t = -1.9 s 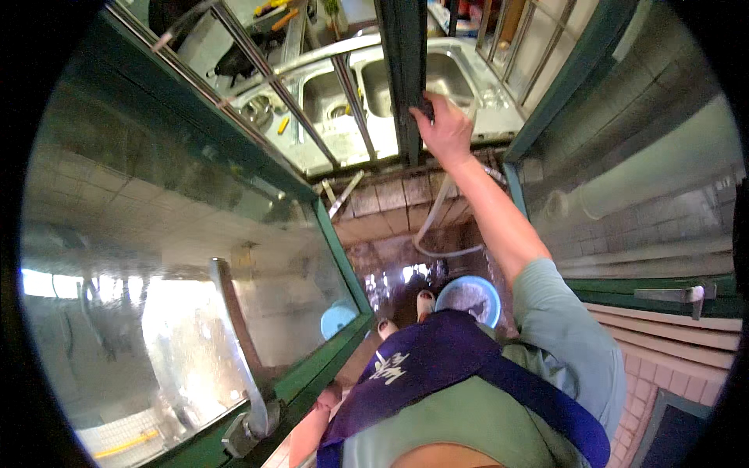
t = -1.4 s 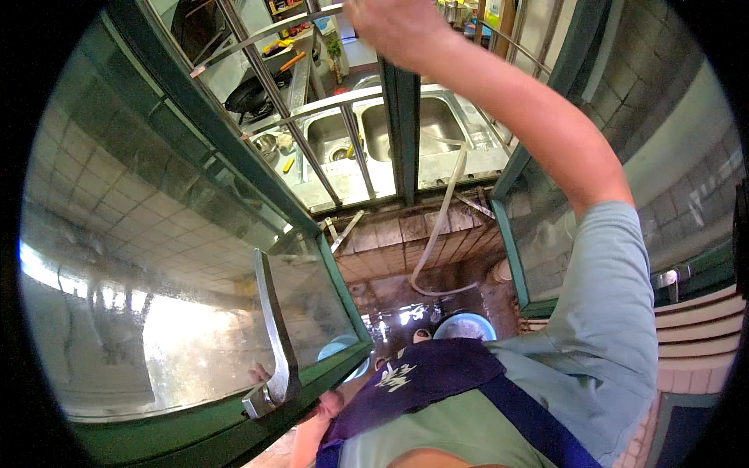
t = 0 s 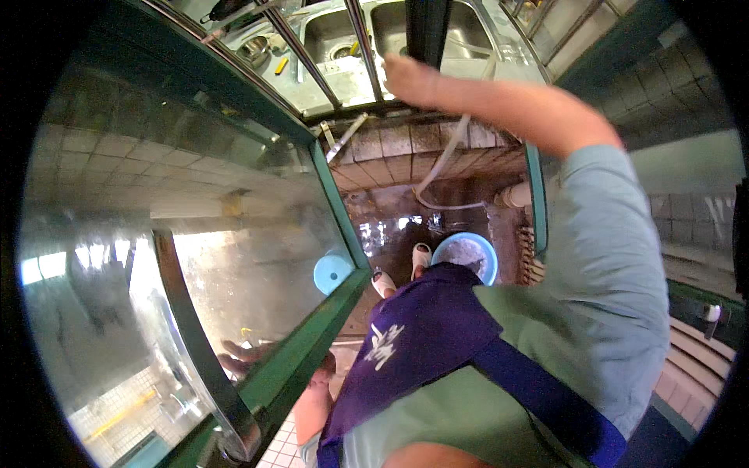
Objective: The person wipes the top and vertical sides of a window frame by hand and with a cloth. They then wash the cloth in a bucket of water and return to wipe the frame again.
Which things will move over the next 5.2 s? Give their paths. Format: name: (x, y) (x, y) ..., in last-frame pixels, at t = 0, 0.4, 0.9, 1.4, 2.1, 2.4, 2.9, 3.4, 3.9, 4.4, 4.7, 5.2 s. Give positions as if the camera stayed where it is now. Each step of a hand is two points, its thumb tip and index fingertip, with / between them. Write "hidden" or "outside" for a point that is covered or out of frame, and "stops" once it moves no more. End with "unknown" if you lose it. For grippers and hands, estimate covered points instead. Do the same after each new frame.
steel wool scrubber: hidden hidden (372, 1) hidden hidden hidden hidden hidden hidden hidden (332, 70) (363, 172)
left hand: (328, 355)/(320, 349) (325, 352)/(315, 344) (327, 298)/(308, 294) (333, 273)/(300, 276) (331, 286)/(294, 286) (328, 286)/(287, 291) (317, 289)/(275, 292) (319, 298)/(277, 299) (322, 305)/(281, 303) (323, 296)/(278, 301) (328, 304)/(299, 297) (321, 328)/(315, 318)
right hand: (413, 86)/(418, 83) (416, 94)/(416, 89) (401, 28)/(399, 20) unknown

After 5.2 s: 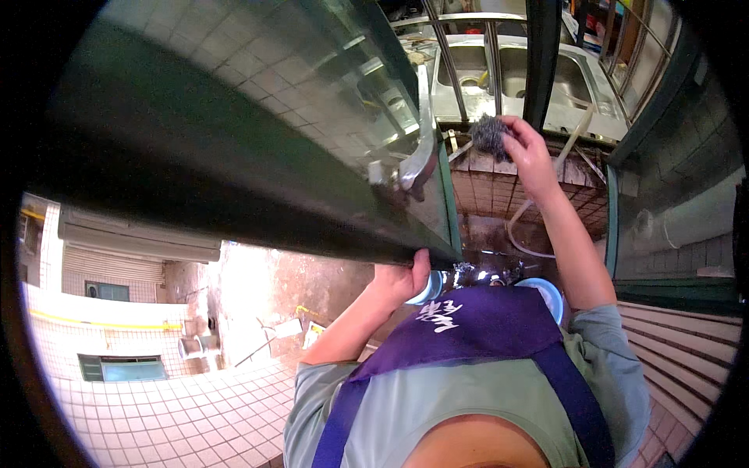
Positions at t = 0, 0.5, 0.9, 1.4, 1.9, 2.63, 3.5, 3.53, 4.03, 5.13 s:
steel wool scrubber: (490, 137) outside (422, 214) (428, 230) (399, 209) (398, 182) (456, 246) (456, 251) (460, 251) (474, 267)
left hand: (423, 253)/(423, 240) (420, 248)/(366, 215) (371, 257)/(335, 229) (384, 296)/(349, 270) unknown

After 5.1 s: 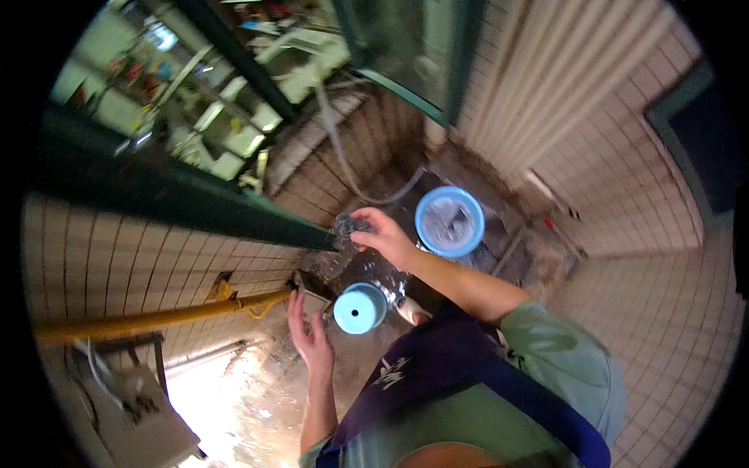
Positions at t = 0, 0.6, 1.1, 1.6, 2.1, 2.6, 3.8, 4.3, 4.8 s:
steel wool scrubber: (349, 230) (158, 135) hidden hidden hidden hidden hidden hidden hidden
left hand: (316, 314)/(302, 295) (287, 313)/(271, 299) (271, 295)/(255, 285) (263, 311)/(248, 304) (279, 302)/(263, 292) (300, 300)/(286, 289) (414, 388)/(410, 389) (389, 375)/(383, 375) (220, 335)/(204, 339)
right hand: (354, 235)/(354, 219) (180, 148)/(151, 135) unknown

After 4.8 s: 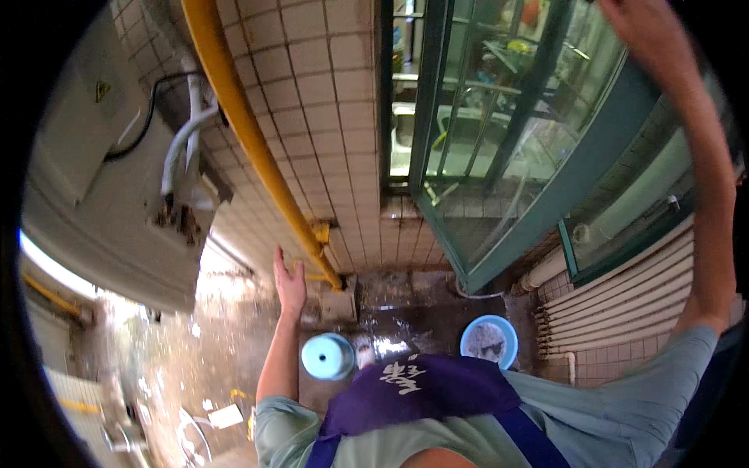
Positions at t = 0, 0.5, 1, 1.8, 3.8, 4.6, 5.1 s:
steel wool scrubber: hidden hidden (421, 96) outside hidden (392, 139) (393, 183)
left hand: (300, 263)/(277, 249) (290, 172)/(262, 159) (291, 176)/(265, 165) (287, 180)/(259, 170) (282, 176)/(257, 164) (271, 181)/(254, 171) (268, 182)/(254, 171)
right hand: outside outside (430, 98)/(432, 94) outside (410, 3)/outside (391, 140)/(394, 128) (394, 185)/(394, 183)

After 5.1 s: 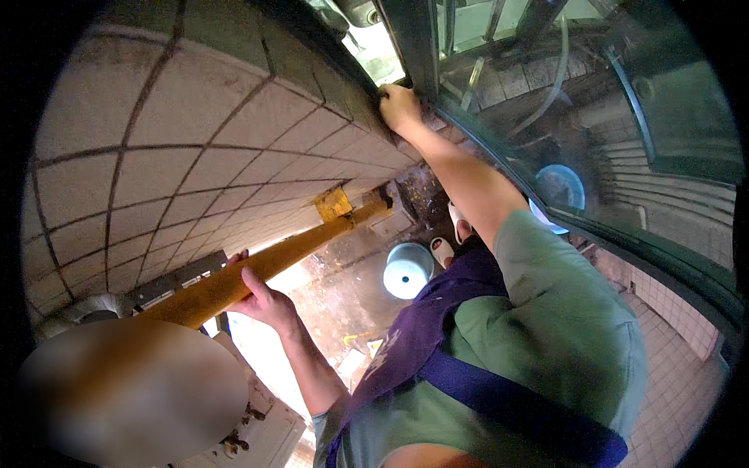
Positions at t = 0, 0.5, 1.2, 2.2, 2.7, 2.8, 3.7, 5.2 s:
steel wool scrubber: (382, 96) hidden outside hidden hidden hidden hidden (439, 245)
left hand: (244, 271)/(218, 271) (244, 266)/(222, 269) (253, 248)/(213, 262) (254, 246)/(241, 242) (262, 243)/(232, 248) (262, 244)/(238, 241) (263, 246)/(243, 238) (339, 290)/(300, 281)

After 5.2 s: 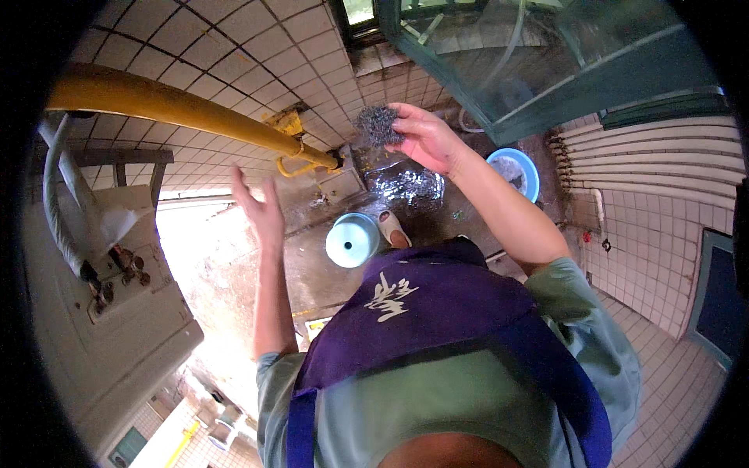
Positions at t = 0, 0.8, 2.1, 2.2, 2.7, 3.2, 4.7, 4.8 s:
steel wool scrubber: (377, 125) (545, 174) (550, 204) (547, 199) (513, 193) hidden hidden hidden
left hand: (270, 177)/(234, 165) (380, 254)/(370, 242) (429, 232)/(423, 220) (432, 243)/(424, 232) (400, 270)/(393, 262) (392, 288)/(384, 282) (491, 189)/(487, 188) (491, 189)/(487, 189)
right hand: (392, 122)/(376, 109) (559, 176)/(549, 172) (551, 207)/(552, 203) (548, 202)/(550, 197) (517, 203)/(517, 199) (488, 187)/(489, 179) (498, 177)/(505, 176) (495, 179)/(502, 177)

